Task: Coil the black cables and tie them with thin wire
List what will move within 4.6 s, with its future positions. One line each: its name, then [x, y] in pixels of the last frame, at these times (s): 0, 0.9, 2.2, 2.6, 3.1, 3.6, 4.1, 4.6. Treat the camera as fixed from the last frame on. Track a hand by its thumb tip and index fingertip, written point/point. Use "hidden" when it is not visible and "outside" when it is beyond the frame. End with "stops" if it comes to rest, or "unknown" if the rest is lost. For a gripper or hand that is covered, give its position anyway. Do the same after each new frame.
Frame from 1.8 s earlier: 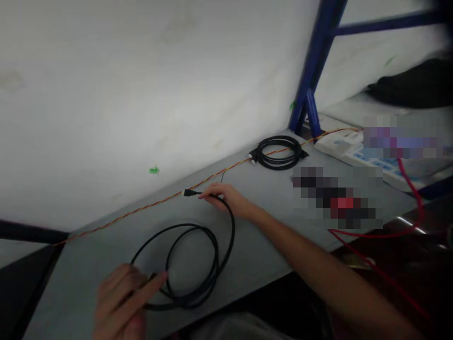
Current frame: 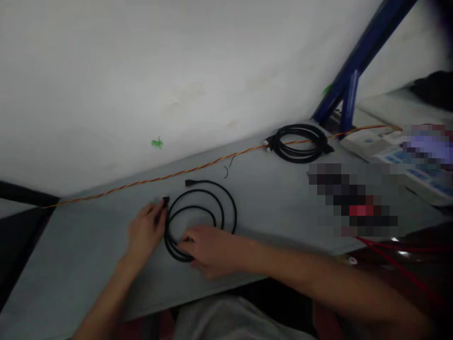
black HDMI cable: [200, 221] [198, 205] [201, 221] [200, 228] [203, 233] [203, 233] [204, 227] [206, 220]
left hand: [166, 210]/[164, 201] [191, 236]/[184, 240] [193, 223]/[188, 196] [197, 226]/[189, 215] [193, 222]/[196, 205] [195, 254]/[197, 206] [190, 251]/[195, 210] [191, 245]/[191, 221]
right hand: [192, 266]/[185, 254] [190, 244]/[202, 233] [208, 199]/[198, 197] [202, 197]/[206, 181] [198, 204]/[195, 203] [203, 201]/[204, 201] [211, 193]/[207, 193] [216, 200]/[209, 193]

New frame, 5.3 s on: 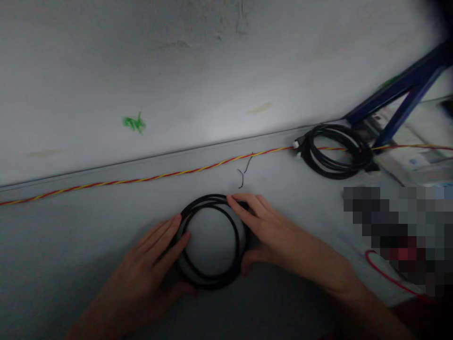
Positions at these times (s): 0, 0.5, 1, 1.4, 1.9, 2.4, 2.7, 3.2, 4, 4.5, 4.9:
black HDMI cable: [211, 242] [208, 233] [212, 247] [212, 249] [210, 247] [208, 235] [206, 230] [205, 231] [182, 233] [184, 234] [168, 232]
left hand: [189, 283]/[194, 237] [179, 261]/[188, 238] [178, 276]/[188, 257] [185, 279]/[184, 261] [189, 282]/[179, 263] [190, 270]/[181, 247] [185, 261]/[177, 247] [193, 292]/[203, 277] [215, 279]/[193, 269] [199, 276]/[184, 272] [196, 257]/[186, 262]
right hand: [240, 259]/[222, 200] [233, 240]/[225, 205] [249, 204]/[234, 202] [247, 207]/[234, 201] [241, 214]/[221, 207] [221, 216]/[217, 192] [231, 215]/[218, 193] [232, 217]/[222, 193] [203, 273]/[199, 251] [221, 256]/[202, 253] [209, 241]/[204, 223]

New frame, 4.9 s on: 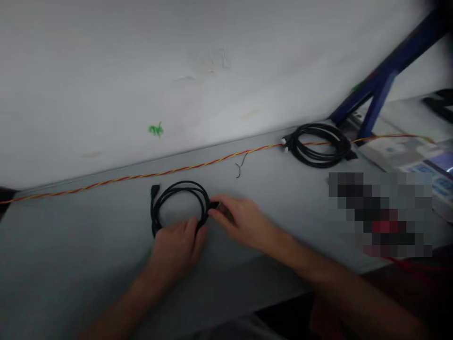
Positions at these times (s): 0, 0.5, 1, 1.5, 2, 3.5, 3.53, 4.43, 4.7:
black HDMI cable: [181, 208] [189, 208] [199, 217] [199, 223] [199, 227] [206, 238] [207, 238] [209, 248] [208, 246]
left hand: [202, 227]/[195, 233] [210, 233]/[215, 220] [211, 236]/[200, 197] [197, 224]/[194, 194] [196, 230]/[206, 203] [183, 225]/[193, 208] [183, 226]/[194, 208] [196, 221]/[196, 215] [196, 230]/[201, 216]
right hand: [212, 212]/[208, 202] [221, 200]/[217, 189] [222, 194]/[215, 187] [211, 200]/[207, 192] [211, 202]/[204, 194] [208, 209]/[204, 200] [208, 210]/[203, 200] [207, 222]/[206, 221] [207, 217]/[206, 216]

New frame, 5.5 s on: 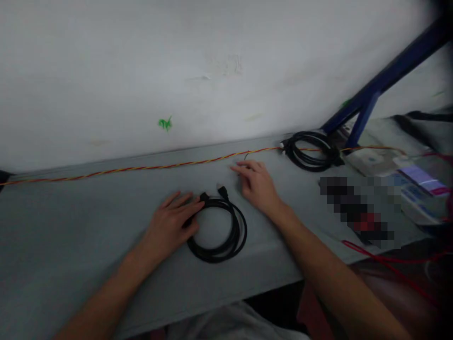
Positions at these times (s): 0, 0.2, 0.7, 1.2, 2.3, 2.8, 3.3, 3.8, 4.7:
black HDMI cable: [216, 229] [205, 234] [206, 235] [208, 235] [207, 237] [208, 235] stops
thin black twist tie: [240, 168] [240, 168] [209, 195] [207, 195] [202, 217] [203, 219] [202, 222] [202, 212] hidden
left hand: [193, 218]/[205, 205] [187, 216]/[203, 206] [192, 213]/[205, 201] [193, 211]/[198, 204] [190, 213]/[195, 209] [191, 212]/[196, 208] [192, 210]/[197, 204] [192, 212]/[196, 205] [198, 211]/[202, 206]
right hand: [240, 177]/[229, 169] [241, 176]/[239, 175] [209, 201]/[204, 204] [207, 206]/[198, 201] [208, 220]/[197, 194] [216, 216]/[212, 217] [214, 219]/[209, 225] [209, 217]/[197, 202] [207, 211]/[196, 191]

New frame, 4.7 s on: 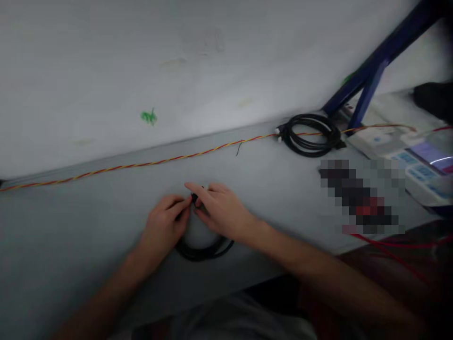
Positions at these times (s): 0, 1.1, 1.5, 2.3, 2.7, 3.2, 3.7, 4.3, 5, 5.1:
black HDMI cable: [203, 230] [203, 229] [204, 229] [205, 228] [203, 227] [205, 227] [188, 207] [193, 206] [184, 207] [183, 207]
left hand: [190, 207]/[194, 202] [188, 205]/[191, 207] [189, 205]/[190, 192] [191, 200]/[192, 199] [192, 199]/[193, 197] [191, 201]/[194, 199] [166, 194]/[164, 191] [207, 225]/[204, 186] [206, 225]/[208, 198] [202, 226]/[208, 199]
right hand: [199, 207]/[186, 187] [198, 207]/[194, 204] [198, 207]/[194, 203] [200, 201]/[193, 203] [194, 197]/[191, 197] [194, 196]/[188, 177] [210, 185]/[207, 187] [208, 186]/[204, 176] [203, 187]/[202, 181] [204, 188]/[202, 181]

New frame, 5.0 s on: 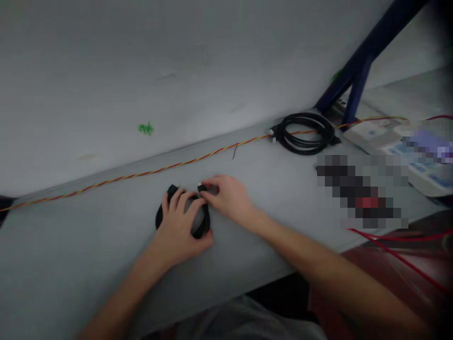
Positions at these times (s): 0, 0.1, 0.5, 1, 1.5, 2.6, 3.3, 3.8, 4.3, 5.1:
black HDMI cable: [184, 213] [182, 213] [182, 216] [180, 213] [183, 213] [209, 228] stops
thin black twist tie: [235, 151] [235, 151] [235, 151] [235, 151] [235, 151] [235, 151] [235, 151] [223, 161] [219, 176] [207, 182]
left hand: [206, 230]/[206, 203] [202, 231]/[207, 203] [199, 234]/[207, 209] [204, 231]/[203, 218] [207, 235]/[208, 222] [193, 209]/[199, 196] [195, 208]/[200, 205] stops
right hand: [202, 192]/[200, 186] [202, 193]/[201, 186] [202, 192]/[199, 184] [197, 200]/[196, 190] [202, 198]/[197, 192] [207, 200]/[204, 196] [218, 174]/[210, 169] [218, 179]/[213, 176] [224, 178]/[219, 174] [218, 184]/[213, 179]

